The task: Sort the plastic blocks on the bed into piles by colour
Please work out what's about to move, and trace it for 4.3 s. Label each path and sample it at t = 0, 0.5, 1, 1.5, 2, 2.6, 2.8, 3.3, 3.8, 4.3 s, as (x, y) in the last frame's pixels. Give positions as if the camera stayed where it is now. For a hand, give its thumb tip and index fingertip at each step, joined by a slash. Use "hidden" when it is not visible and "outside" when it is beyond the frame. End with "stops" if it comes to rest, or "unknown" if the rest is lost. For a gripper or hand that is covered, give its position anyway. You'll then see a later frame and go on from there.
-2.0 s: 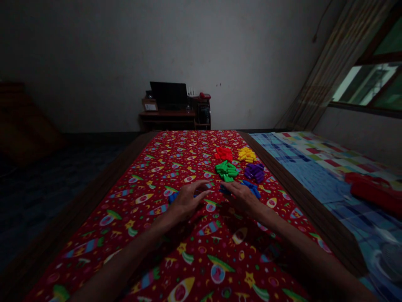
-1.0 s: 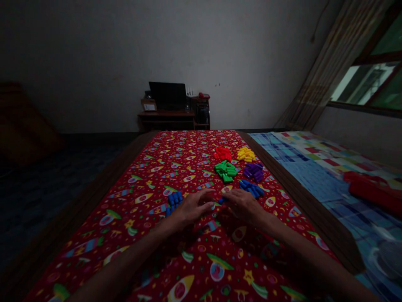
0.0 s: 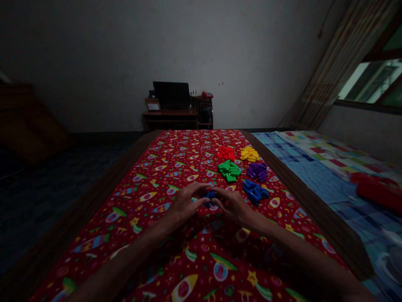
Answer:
blue plastic block: (210, 197) (250, 184) (251, 185) hidden hidden hidden hidden hidden hidden hidden
blue plastic block: (177, 213) (178, 214) (213, 200) (256, 192) (255, 191) hidden hidden hidden hidden hidden
blue plastic block: (189, 206) (189, 206) (191, 206) (193, 206) (224, 210) (261, 193) stops
left hand: (208, 198)/(209, 187) (178, 220)/(184, 202) (212, 205)/(212, 186) (191, 211)/(195, 201) (225, 215)/(225, 195) (215, 214)/(221, 213) (215, 214)/(220, 214) (214, 214)/(220, 214) (214, 214)/(220, 215) (172, 182)/(177, 177)
right hand: (215, 202)/(208, 191) (256, 184)/(254, 183) (221, 206)/(214, 195) (261, 188)/(259, 187) (230, 214)/(223, 204) (262, 189)/(259, 187) (271, 192)/(267, 185) (267, 187)/(264, 190) (268, 187)/(266, 190) (280, 154)/(273, 162)

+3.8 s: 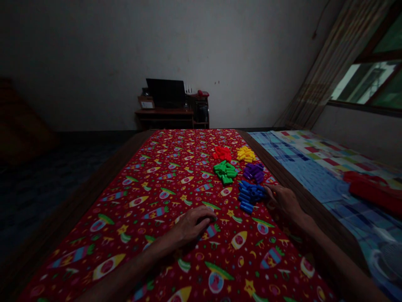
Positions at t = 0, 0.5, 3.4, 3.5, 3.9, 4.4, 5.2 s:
heap of multicoloured plastic blocks: (239, 172) (239, 172) hidden (229, 170) (225, 177) (223, 180) (213, 185)
left hand: (209, 219)/(216, 220) (165, 185)/(171, 180) (129, 184)/(131, 184) (129, 184)/(131, 185) (129, 185)/(132, 185) (130, 185)/(133, 185) (131, 186)/(138, 184)
right hand: (266, 189)/(263, 191) (277, 155)/(270, 162) unknown

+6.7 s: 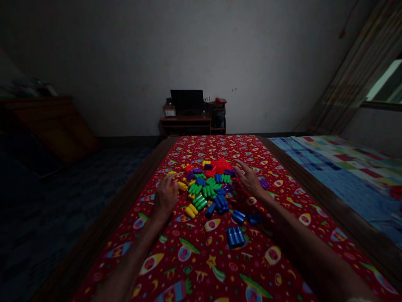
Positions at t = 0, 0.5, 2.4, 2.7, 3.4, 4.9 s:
heap of multicoloured plastic blocks: (209, 189) (204, 187) (187, 194) (185, 199) (189, 196) (203, 196)
left hand: (178, 185)/(181, 176) (247, 220)/(247, 213) (182, 153)/(186, 153) (187, 166)/(191, 165) (193, 185)/(190, 187) (193, 180)/(196, 173)
right hand: (234, 169)/(231, 163) (237, 165)/(234, 167) (207, 166)/(199, 166) (200, 193)/(196, 195) (197, 195)/(190, 183) (225, 165)/(224, 171)

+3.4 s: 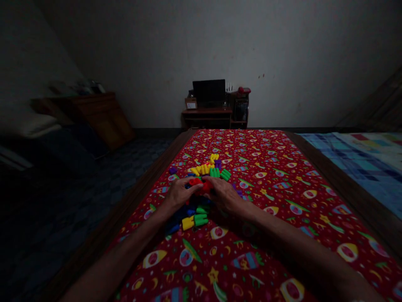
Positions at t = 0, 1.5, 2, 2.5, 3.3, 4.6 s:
heap of multicoloured plastic blocks: (201, 193) (215, 194) (215, 196) (215, 197) (204, 183) (194, 176)
left hand: (203, 184)/(200, 186) (204, 179)/(208, 171) (191, 160)/(191, 160) (222, 153)/(223, 157) (234, 213)/(236, 206) (233, 175)/(231, 171)
right hand: (207, 196)/(201, 181) (242, 164)/(240, 171) (255, 160)/(252, 166) (255, 159)/(251, 167) (230, 165)/(216, 165) (253, 158)/(246, 160)

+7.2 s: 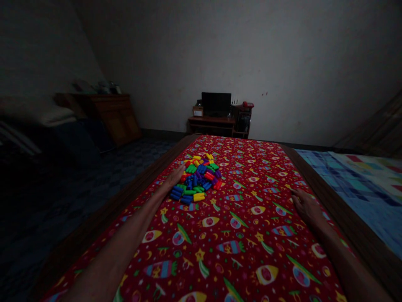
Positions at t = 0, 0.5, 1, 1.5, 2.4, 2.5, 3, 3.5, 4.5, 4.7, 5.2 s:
heap of multicoloured plastic blocks: (197, 179) (217, 189) (215, 188) (217, 191) (225, 192) (227, 191) (241, 191) (233, 192) (235, 191) (235, 186) (230, 178)
left hand: (186, 165)/(188, 163) (220, 179)/(226, 172) (198, 148)/(200, 153) (236, 161)/(238, 163) (194, 220)/(192, 186) (205, 215)/(203, 182) (244, 178)/(242, 162) (223, 163)/(225, 164) (244, 234)/(257, 223) (239, 206)/(248, 200) (241, 215)/(250, 207)
right hand: (293, 197)/(289, 191) (292, 197)/(288, 192) (292, 196)/(288, 192) (292, 196)/(288, 191) (292, 196)/(287, 191) (292, 196)/(287, 190) (292, 196)/(288, 191) (254, 175)/(247, 172) (253, 194)/(250, 182) (256, 183)/(251, 173) (241, 208)/(246, 183)

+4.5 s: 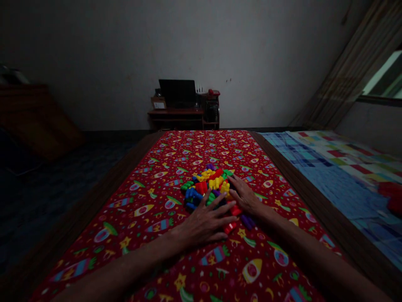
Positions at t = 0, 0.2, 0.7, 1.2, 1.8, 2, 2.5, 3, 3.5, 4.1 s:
heap of multicoloured plastic blocks: (211, 191) (210, 187) (204, 178) (205, 182) (202, 183) stops
yellow plastic block: hidden hidden (227, 177) (219, 175) (215, 173) (217, 165) (255, 155) stops
yellow plastic block: hidden hidden (212, 160) (212, 160) (212, 160) (212, 160) (212, 160) (211, 158) (251, 153) (250, 153)
left hand: (227, 236)/(238, 221) (218, 207)/(226, 197) (221, 216)/(229, 205) (188, 189)/(189, 174) (172, 167)/(174, 161) (174, 170)/(177, 164) (174, 171)/(175, 165) (173, 172)/(176, 168) stops
right hand: (230, 190)/(226, 177) (231, 179)/(225, 168) (220, 207)/(221, 181) (227, 165)/(224, 158) (218, 175)/(221, 177) (220, 166)/(220, 168) (258, 156)/(258, 156) (211, 162)/(206, 159) (253, 153)/(254, 150) (208, 165)/(203, 163)

